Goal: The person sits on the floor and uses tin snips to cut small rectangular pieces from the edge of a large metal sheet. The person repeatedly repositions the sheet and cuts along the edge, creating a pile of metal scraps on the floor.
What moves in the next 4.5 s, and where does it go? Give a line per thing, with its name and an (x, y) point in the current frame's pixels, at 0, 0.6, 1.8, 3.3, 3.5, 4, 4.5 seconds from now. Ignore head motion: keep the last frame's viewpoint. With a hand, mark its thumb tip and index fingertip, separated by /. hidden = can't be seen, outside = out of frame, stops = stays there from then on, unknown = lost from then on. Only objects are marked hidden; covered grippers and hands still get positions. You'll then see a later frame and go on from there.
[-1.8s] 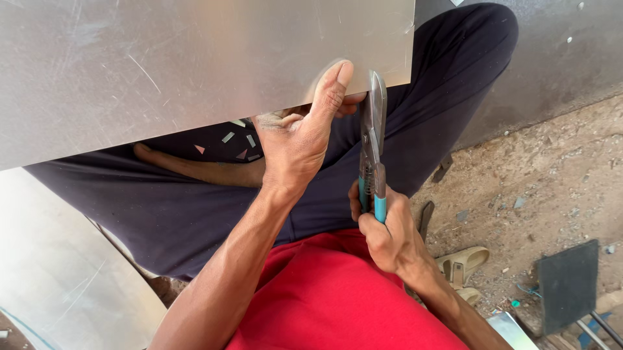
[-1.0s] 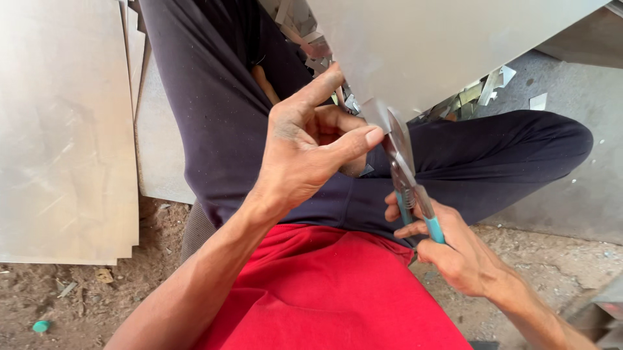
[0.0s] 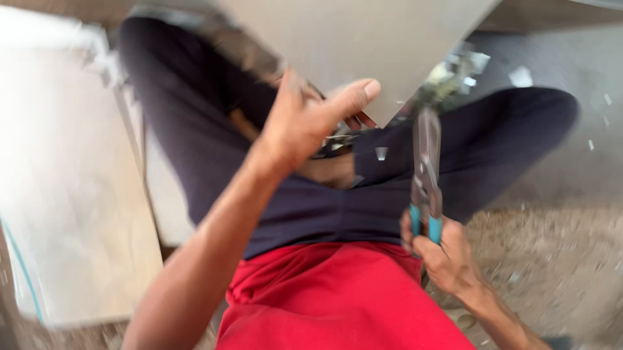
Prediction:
tin snips with teal handles: (426, 180) (420, 185) (356, 173) (304, 130) (291, 121) (372, 146) (383, 181)
large metal sheet: (365, 39) (349, 57) (34, 146) (46, 173) stops
large metal sheet: hidden hidden outside outside outside outside (389, 13)
left hand: (370, 93)/(364, 87) (441, 135)/(435, 126) (129, 185)/(141, 199) (149, 132)/(136, 127) (137, 135)/(111, 147) outside (288, 77)/(299, 72)
right hand: (415, 238)/(401, 225) (395, 240)/(383, 226) (373, 237)/(351, 222) (347, 178)/(317, 156) (341, 157)/(316, 145) (397, 187)/(400, 184) (399, 236)/(379, 212)

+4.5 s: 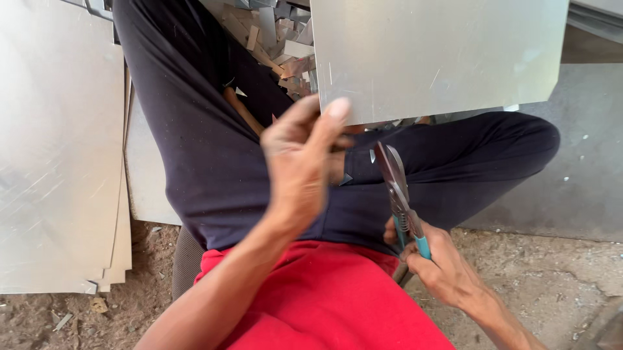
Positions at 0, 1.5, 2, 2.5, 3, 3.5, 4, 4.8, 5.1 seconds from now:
tin snips with teal handles: (402, 202) (429, 195) (419, 228) (383, 184) (379, 177) (404, 208) (430, 203) (416, 190) (422, 197)
large metal sheet: (438, 53) (356, 72) (402, 68) (380, 56) (386, 62) (399, 66) (340, 57) (330, 71) (330, 60)
left hand: (343, 100)/(349, 95) (448, 140)/(441, 131) (346, 103)/(329, 106) (320, 140)/(318, 134) (335, 153)/(331, 154) (327, 134)/(323, 121) (459, 138)/(446, 129) (461, 130)/(448, 120) (441, 140)/(427, 127)
right hand: (414, 257)/(394, 231) (405, 248)/(392, 231) (423, 283)/(397, 237) (411, 249)/(374, 194) (401, 233)/(382, 212) (414, 247)/(410, 247) (402, 250)/(388, 212) (394, 246)/(378, 218) (409, 253)/(394, 213)

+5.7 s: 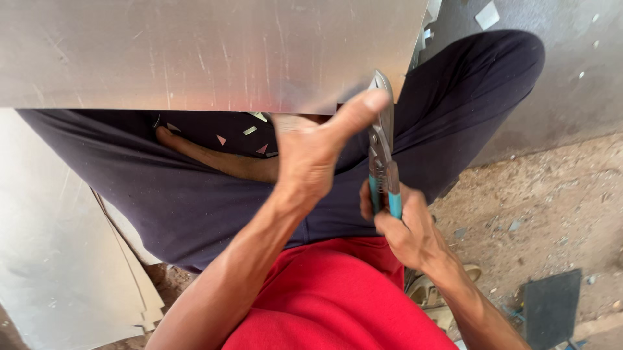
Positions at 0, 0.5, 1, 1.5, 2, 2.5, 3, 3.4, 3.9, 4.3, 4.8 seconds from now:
tin snips with teal handles: (383, 151) (392, 173) (372, 162) (335, 163) (377, 159) (338, 170) (250, 160) (259, 157) (351, 156) (349, 147) (367, 161)
large metal sheet: (214, 53) (216, 51) (203, 41) (196, 56) outside outside (97, 22) (74, 43) (175, 75) (166, 77) (110, 72)
left hand: (381, 99)/(372, 90) (230, 115)/(234, 113) (204, 123)/(204, 129) (220, 166)/(194, 145) (141, 53)/(198, 77) (11, 130)/(51, 117) (112, 157)/(96, 127) outside/(51, 144) (286, 99)/(304, 86) (290, 109)/(304, 99) (291, 97)/(278, 102)
right hand: (383, 218)/(368, 203) (413, 220)/(401, 216) (409, 219)/(368, 178) (376, 218)/(354, 189) (403, 202)/(404, 199) (366, 213)/(349, 203) (282, 222)/(268, 203) (294, 205)/(290, 201) (350, 237)/(328, 187) (343, 216)/(334, 210) (374, 207)/(368, 207)

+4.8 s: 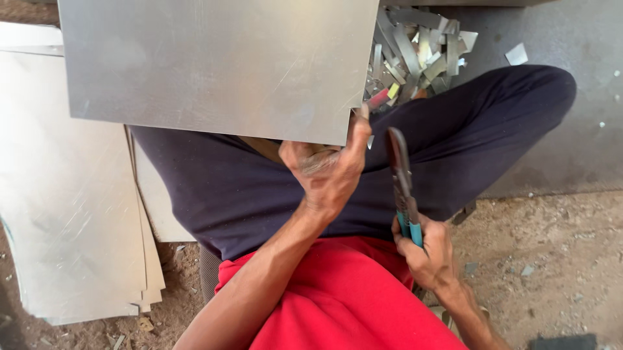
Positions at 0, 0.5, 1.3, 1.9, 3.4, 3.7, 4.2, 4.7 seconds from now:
tin snips with teal handles: (404, 190) (401, 191) (375, 209) (301, 174) (407, 215) (352, 199) (323, 181) (373, 162)
large metal sheet: (219, 63) (278, 62) (226, 68) (301, 30) (274, 47) (395, 53) (410, 68) outside
left hand: (363, 116)/(351, 118) (370, 136)/(370, 127) (318, 127)/(322, 118) (200, 167)/(167, 111) (78, 43)/(114, 63) (258, 134)/(266, 123) (252, 136)/(224, 129) (257, 90)/(267, 83)
right hand: (404, 234)/(397, 233) (383, 252)/(367, 221) (379, 261)/(364, 239) (338, 229)/(318, 208) (413, 266)/(403, 263) (369, 258)/(355, 227) (346, 238)/(334, 224) (380, 208)/(369, 204)

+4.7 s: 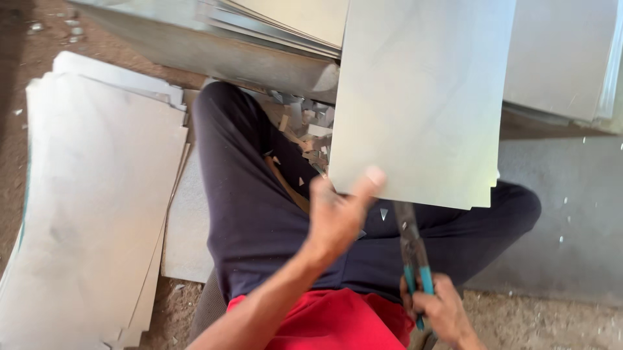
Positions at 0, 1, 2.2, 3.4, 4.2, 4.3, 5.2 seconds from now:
tin snips with teal handles: (414, 255) (314, 263) (368, 229) (426, 268) (434, 280) (440, 284) (431, 269)
large metal sheet: (419, 102) (122, 204) stops
large metal sheet: (302, 15) (302, 15) (386, 117) (381, 162) (340, 144) (373, 148) (402, 172)
left hand: (379, 175)/(378, 172) (175, 216)/(147, 201) (325, 176)/(313, 146) (428, 218)/(428, 219) (417, 218)/(400, 219) (439, 225)/(427, 211) (447, 226)/(449, 223)
right hand: (416, 298)/(404, 293) (333, 303)/(327, 302) (376, 275)/(362, 260) (413, 323)/(401, 289) (419, 327)/(409, 322) (426, 325)/(415, 316) (402, 319)/(390, 303)

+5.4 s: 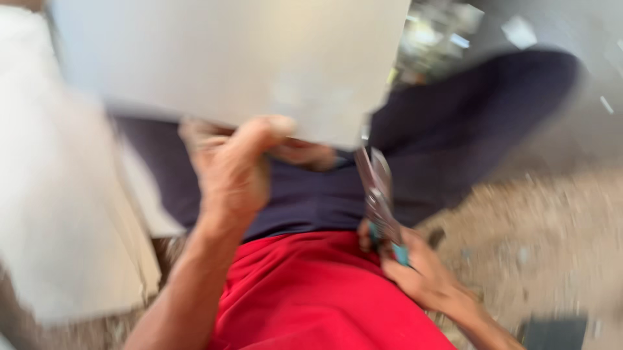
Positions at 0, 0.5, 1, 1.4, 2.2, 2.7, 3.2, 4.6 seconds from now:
tin snips with teal handles: (383, 207) (325, 171) (382, 177) (411, 190) (313, 179) (335, 184) (396, 188) (363, 124)
large metal sheet: (234, 58) (231, 43) (265, 46) (300, 10) (350, 66) (385, 58) outside outside
left hand: (292, 99)/(290, 106) (212, 156)/(175, 96) (279, 152)/(279, 135) (307, 150)/(299, 142) (235, 135)/(213, 127) (237, 115)/(232, 106) (411, 78)/(406, 66) outside
right hand: (386, 262)/(362, 235) (359, 229)/(331, 196) (403, 223)/(396, 214) (421, 244)/(409, 233) (338, 243)/(320, 215) (377, 226)/(375, 225) (400, 235)/(390, 230) (403, 152)/(403, 151)

